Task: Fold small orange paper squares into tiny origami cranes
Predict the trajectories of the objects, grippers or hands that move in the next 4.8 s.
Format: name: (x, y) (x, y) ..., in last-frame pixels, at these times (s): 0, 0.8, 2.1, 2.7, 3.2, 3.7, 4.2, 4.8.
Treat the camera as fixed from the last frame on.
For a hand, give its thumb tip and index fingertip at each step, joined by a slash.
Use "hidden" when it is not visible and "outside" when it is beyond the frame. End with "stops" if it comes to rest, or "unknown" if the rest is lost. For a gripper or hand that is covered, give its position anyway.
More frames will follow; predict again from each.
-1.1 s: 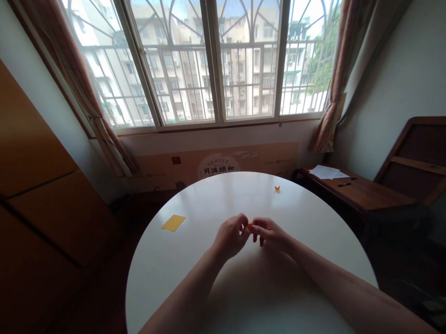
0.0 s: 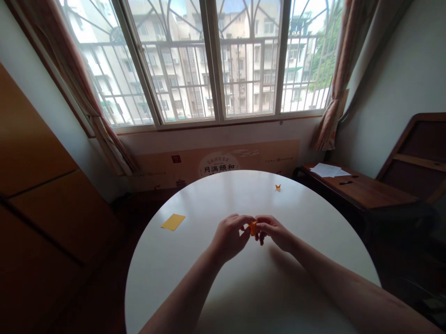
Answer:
partly folded orange origami paper: (253, 227) (254, 224) (258, 221) (260, 220) (260, 222) (260, 222) (256, 221) (254, 220)
left hand: (248, 229)/(256, 226) (252, 225)/(258, 221) (260, 229)/(261, 221) (253, 225)/(260, 221) (257, 228)/(260, 226) (258, 227)/(257, 230) (251, 226)/(253, 213) (252, 220)/(251, 220)
right hand: (254, 226)/(252, 231) (254, 224)/(253, 218) (259, 225)/(258, 218) (261, 220)/(258, 216) (262, 219)/(263, 218) (261, 219)/(262, 218) (259, 220)/(261, 219) (255, 223)/(257, 220)

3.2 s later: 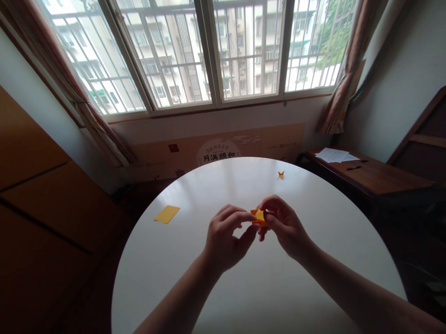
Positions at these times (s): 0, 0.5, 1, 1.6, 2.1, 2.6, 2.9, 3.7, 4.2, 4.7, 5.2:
partly folded orange origami paper: (259, 217) (258, 217) (253, 216) (252, 214) (248, 216) stops
left hand: (255, 224)/(258, 223) (256, 224)/(255, 227) (248, 222)/(251, 206) (248, 215)/(248, 215) (244, 211)/(243, 211) (248, 212)/(241, 214) (244, 210)/(240, 213) (242, 211)/(236, 216) (243, 211)/(239, 214) (242, 211)/(241, 212) (240, 212)/(241, 210)
right hand: (261, 214)/(262, 213) (260, 214)/(261, 213) (258, 215)/(260, 213) (253, 218)/(256, 215) (253, 221)/(250, 216) (252, 222)/(249, 214) (253, 216)/(247, 213) (247, 221)/(245, 216) (248, 221)/(247, 218) stops

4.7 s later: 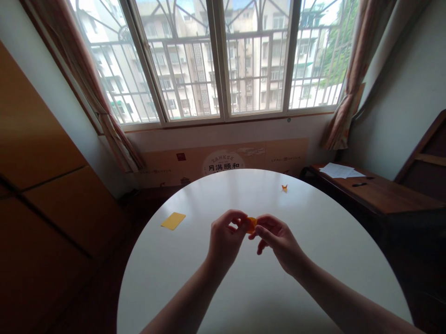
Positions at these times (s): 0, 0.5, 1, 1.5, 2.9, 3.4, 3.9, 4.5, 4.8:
left hand: (248, 220)/(247, 221) (246, 221)/(247, 219) (250, 222)/(247, 224) (252, 228)/(254, 230) (252, 224)/(251, 219) (254, 232)/(260, 221) (249, 227)/(257, 221) (252, 223)/(254, 224) (248, 222)/(250, 220)
right hand: (255, 229)/(253, 227) (254, 231)/(254, 228) (252, 231)/(253, 229) (256, 226)/(258, 225) (255, 227)/(256, 216) (259, 235)/(255, 215) (258, 230)/(260, 228) (264, 230)/(262, 227) (262, 229)/(261, 226)

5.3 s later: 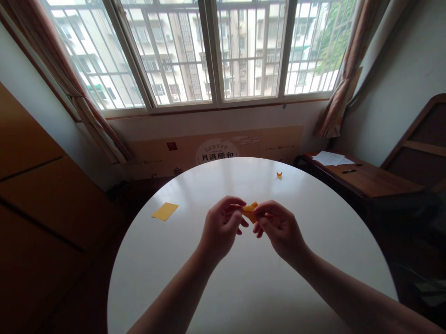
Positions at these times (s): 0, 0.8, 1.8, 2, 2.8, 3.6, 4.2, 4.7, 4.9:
left hand: (242, 211)/(245, 208) (242, 209)/(243, 206) (241, 202)/(248, 210) (239, 201)/(247, 212) (249, 212)/(249, 207) (251, 213)/(251, 211) (247, 213)/(251, 210) (235, 203)/(239, 204) (249, 210)/(249, 212)
right hand: (256, 216)/(256, 216) (255, 217)/(254, 216) (254, 219)/(255, 218) (254, 219)/(254, 219) (257, 219)/(257, 217) (257, 216)/(257, 210) (254, 213)/(254, 203) stops

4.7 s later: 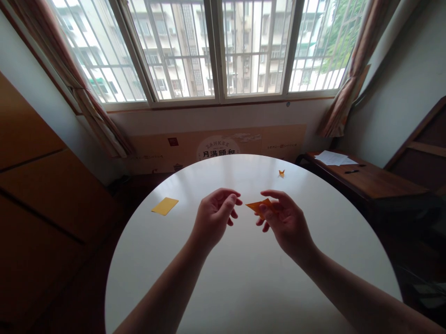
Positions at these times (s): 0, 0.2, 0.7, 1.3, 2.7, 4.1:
left hand: (237, 198)/(240, 200) (251, 206)/(250, 208) (247, 210)/(250, 208) (250, 212)/(250, 212) (246, 203)/(250, 212) (253, 203)/(253, 212)
right hand: (260, 207)/(260, 196) (259, 210)/(260, 199) (260, 209)/(262, 205) (255, 215)/(255, 212) (257, 216)/(257, 209) (254, 210)/(255, 215)

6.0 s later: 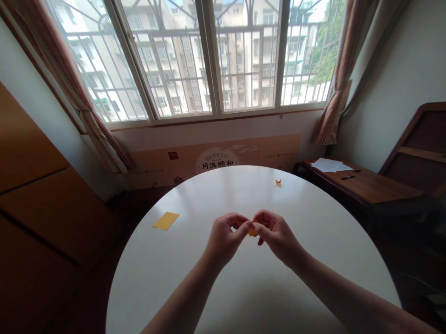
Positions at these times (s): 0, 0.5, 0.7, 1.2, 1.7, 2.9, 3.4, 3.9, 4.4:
left hand: (251, 223)/(252, 227) (248, 226)/(251, 230) (249, 228)/(252, 233) (246, 226)/(251, 230) (242, 219)/(244, 223) (246, 218)/(246, 225) (245, 221)/(245, 226) (248, 222)/(247, 226) (250, 217)/(248, 222)
right hand: (251, 224)/(252, 227) (251, 227)/(253, 229) (252, 230)/(254, 233) (259, 232)/(255, 234) (261, 230)/(258, 230) (245, 226)/(247, 236) (249, 222)/(247, 227) (252, 216)/(253, 217) (251, 221)/(249, 219)

